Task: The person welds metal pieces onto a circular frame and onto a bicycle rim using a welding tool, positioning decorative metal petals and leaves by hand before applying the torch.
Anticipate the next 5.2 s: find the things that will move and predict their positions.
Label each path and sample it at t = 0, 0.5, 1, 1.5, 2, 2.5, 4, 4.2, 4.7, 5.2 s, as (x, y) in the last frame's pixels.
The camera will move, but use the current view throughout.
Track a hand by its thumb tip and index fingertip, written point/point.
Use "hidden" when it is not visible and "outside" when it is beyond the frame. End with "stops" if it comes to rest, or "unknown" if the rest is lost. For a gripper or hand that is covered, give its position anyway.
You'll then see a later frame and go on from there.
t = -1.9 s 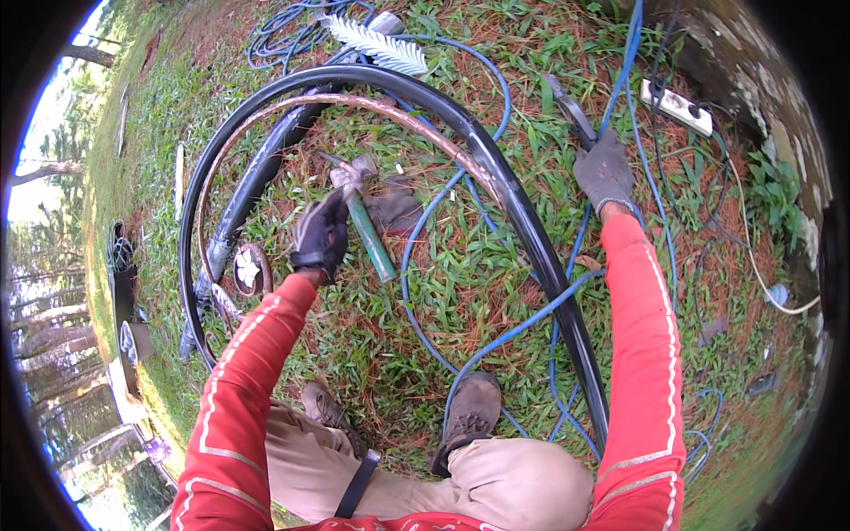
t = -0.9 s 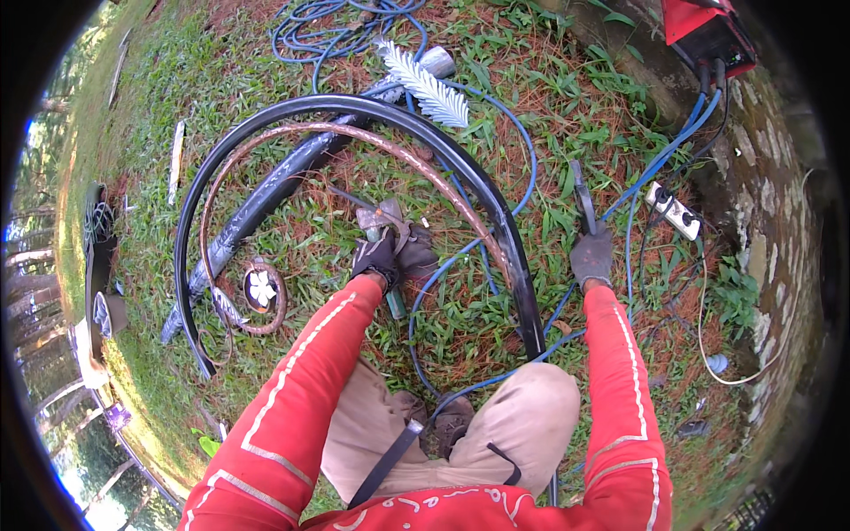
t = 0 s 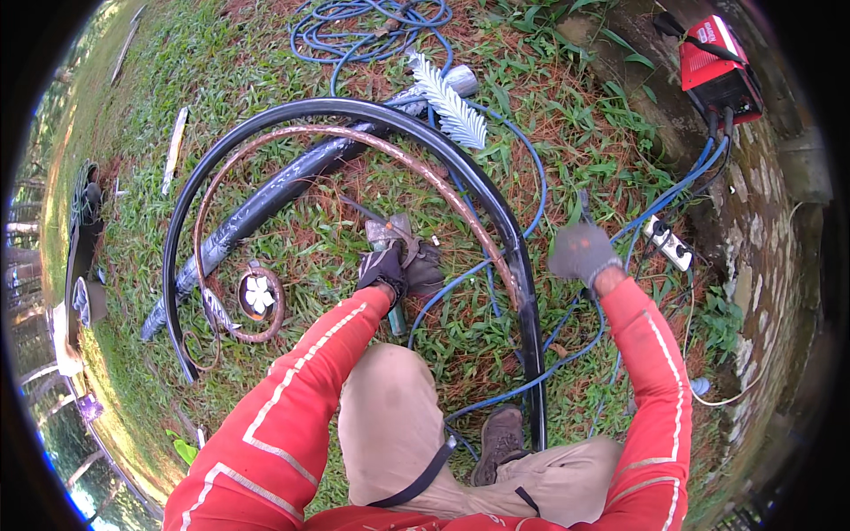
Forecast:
silver metal leaf: (449, 105) (428, 83) (537, 112) (574, 305) (476, 324) (456, 310) (501, 276) (500, 274) (494, 272) (503, 284)
silver metal leaf: hidden hidden hidden hidden (493, 385) (552, 279) (529, 273) stops
curved rusty metal tool: (408, 240) (406, 240) (406, 237) (409, 239) (422, 257) stops
left hand: (406, 254)/(403, 254) (401, 254)/(400, 253) (396, 250)/(395, 247) (413, 283)/(390, 242) (468, 324)/(460, 291) (435, 282)/(455, 279) (514, 291)/(518, 272) (496, 278)/(519, 270) (488, 274)/(517, 272) (515, 298)/(535, 288)
right hand: (558, 254)/(569, 254) (445, 113)/(449, 87) (513, 115)/(554, 93) (562, 318)/(569, 290) (484, 364)/(493, 312) (550, 279)/(543, 255) (534, 302)/(520, 275) (532, 302)/(522, 279) (528, 319)/(528, 279) (544, 296)/(529, 273)

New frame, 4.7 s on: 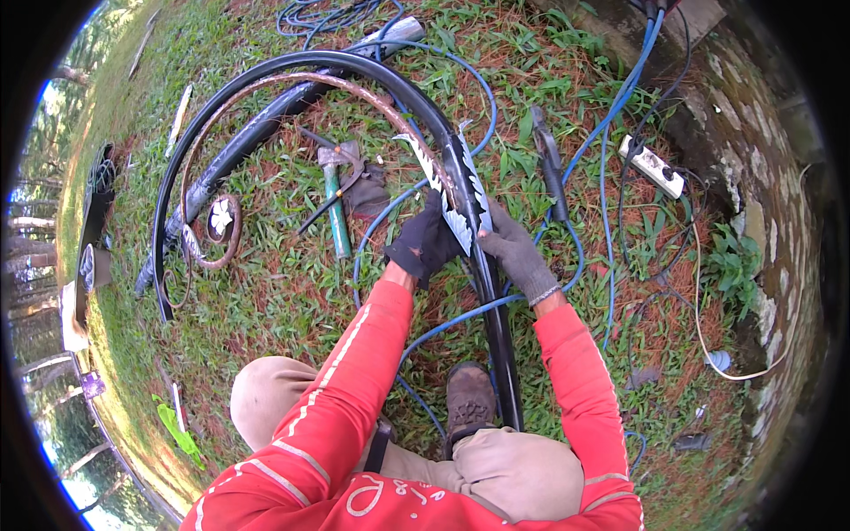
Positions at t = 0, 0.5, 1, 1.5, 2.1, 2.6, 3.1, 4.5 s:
left hand: (432, 186)/(467, 187) (450, 196)/(483, 196) (454, 189)/(478, 192) (478, 200)/(483, 197) (486, 221)/(480, 193) (486, 225)/(476, 193) (488, 219)/(479, 200) (482, 225)/(477, 203)
right hand: (478, 233)/(480, 195) (496, 207)/(483, 191) (493, 222)/(486, 194) (492, 223)/(487, 196) (486, 236)/(486, 201) (488, 232)/(483, 212) (486, 244)/(483, 219) (484, 244)/(485, 220)

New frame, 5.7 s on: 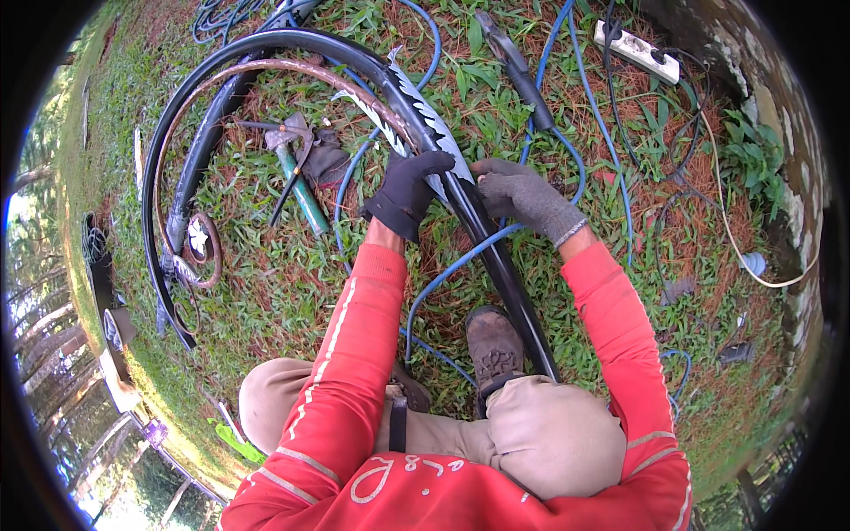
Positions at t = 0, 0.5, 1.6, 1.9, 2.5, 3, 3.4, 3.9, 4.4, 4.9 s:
welding electrode holder: (515, 69) (515, 69) (515, 69) (509, 62) (592, 185) (569, 259) (566, 259) (568, 260) (577, 260) (578, 259)
silver metal leaf: (388, 133) (392, 136) (390, 135) (386, 134) (378, 130) (375, 129) (371, 126) stops
left hand: (445, 155)/(443, 143) (438, 154)/(436, 141) (440, 150)/(441, 142) (440, 149)/(438, 142) (424, 159)/(426, 153) (405, 149)/(417, 144) (407, 147)/(419, 144) (414, 141)/(424, 137) (410, 131)/(418, 130) (409, 130)/(418, 130)
right hand: (482, 178)/(472, 173) (476, 183)/(477, 164) (485, 170)/(490, 143) (519, 114)/(536, 88) (597, 250)/(600, 227) (583, 311)/(567, 304) (585, 305)/(573, 303) (584, 302)/(577, 309) (590, 292)/(586, 310) (591, 288)/(588, 310)

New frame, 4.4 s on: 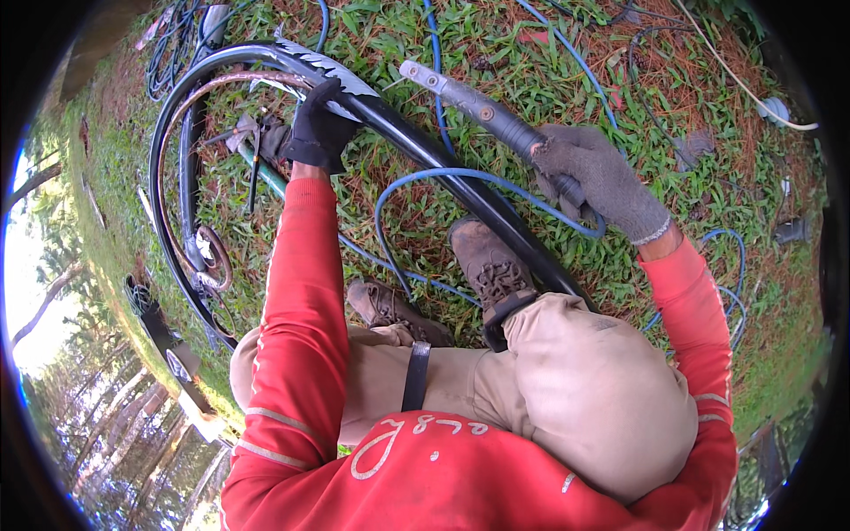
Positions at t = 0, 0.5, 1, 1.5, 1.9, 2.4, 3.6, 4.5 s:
left hand: (325, 83)/(334, 79) (325, 83)/(335, 79) (324, 84)/(332, 79) (323, 85)/(334, 79) (321, 85)/(332, 82) (320, 85)/(332, 81) (339, 93)/(351, 86) (325, 86)/(334, 83)
right hand: (537, 152)/(547, 177) (536, 147)/(551, 178) (539, 144)/(554, 173) (541, 149)/(545, 168) (531, 161)/(537, 180) (529, 159)/(529, 174) stops

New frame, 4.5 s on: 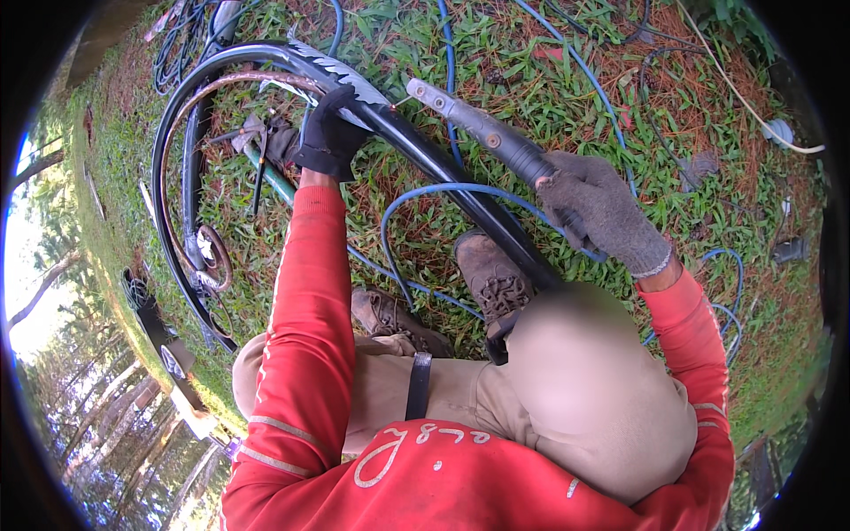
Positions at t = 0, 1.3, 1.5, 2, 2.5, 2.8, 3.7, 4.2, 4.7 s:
left hand: (337, 91)/(346, 88) (335, 92)/(346, 88) (339, 92)/(351, 87) (333, 93)/(350, 85) (356, 108)/(359, 96) (377, 111)/(371, 103) (341, 91)/(354, 91) (372, 111)/(370, 101) (376, 112)/(367, 98)
right hand: (543, 181)/(539, 195) (539, 180)/(534, 190) (540, 179)/(539, 194) (536, 178)/(535, 195) (531, 176)/(524, 186) (545, 175)/(533, 178) (533, 180)/(531, 195) (528, 182)/(528, 196) (530, 180)/(521, 181)

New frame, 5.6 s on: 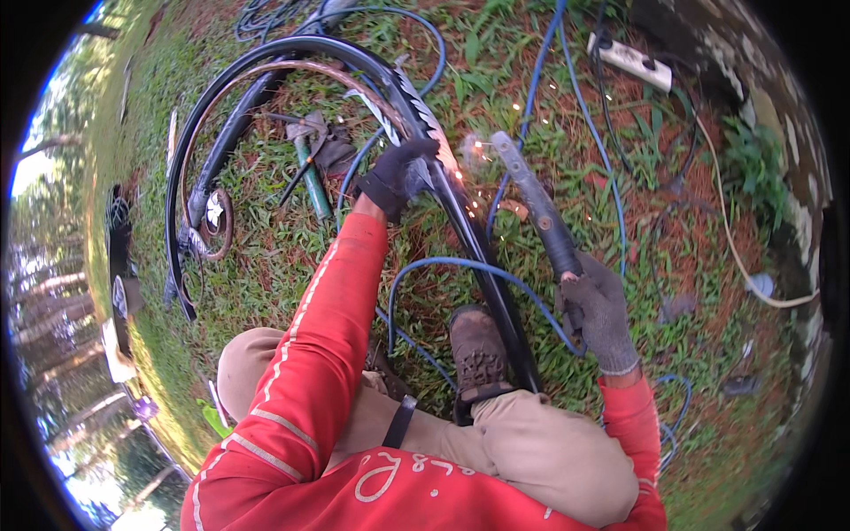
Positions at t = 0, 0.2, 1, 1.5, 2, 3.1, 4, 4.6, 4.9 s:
welding electrode holder: (542, 215) (526, 157) (397, 86) (436, 58) (407, 46) stops
silver metal leaf: (385, 125) (398, 127) (402, 129) stops
silver metal leaf: (428, 119) (438, 120) (439, 119) (442, 121) (455, 125) (453, 126) (452, 122) stops
left hand: (440, 150)/(450, 148) (440, 149)/(447, 148) (454, 149)/(450, 140) (452, 154)/(443, 134) (459, 155)/(448, 131) (456, 155)/(448, 137) (456, 153)/(449, 134) (425, 129)/(449, 133) (433, 121)/(420, 123)
right hand: (574, 276)/(567, 259) (583, 223)/(577, 202) (507, 148)/(507, 137) (508, 102)/(519, 83) (426, 91)/(433, 80) (430, 97)/(435, 87) (444, 108)/(452, 108) (450, 115)/(449, 116) (447, 116)/(447, 116)

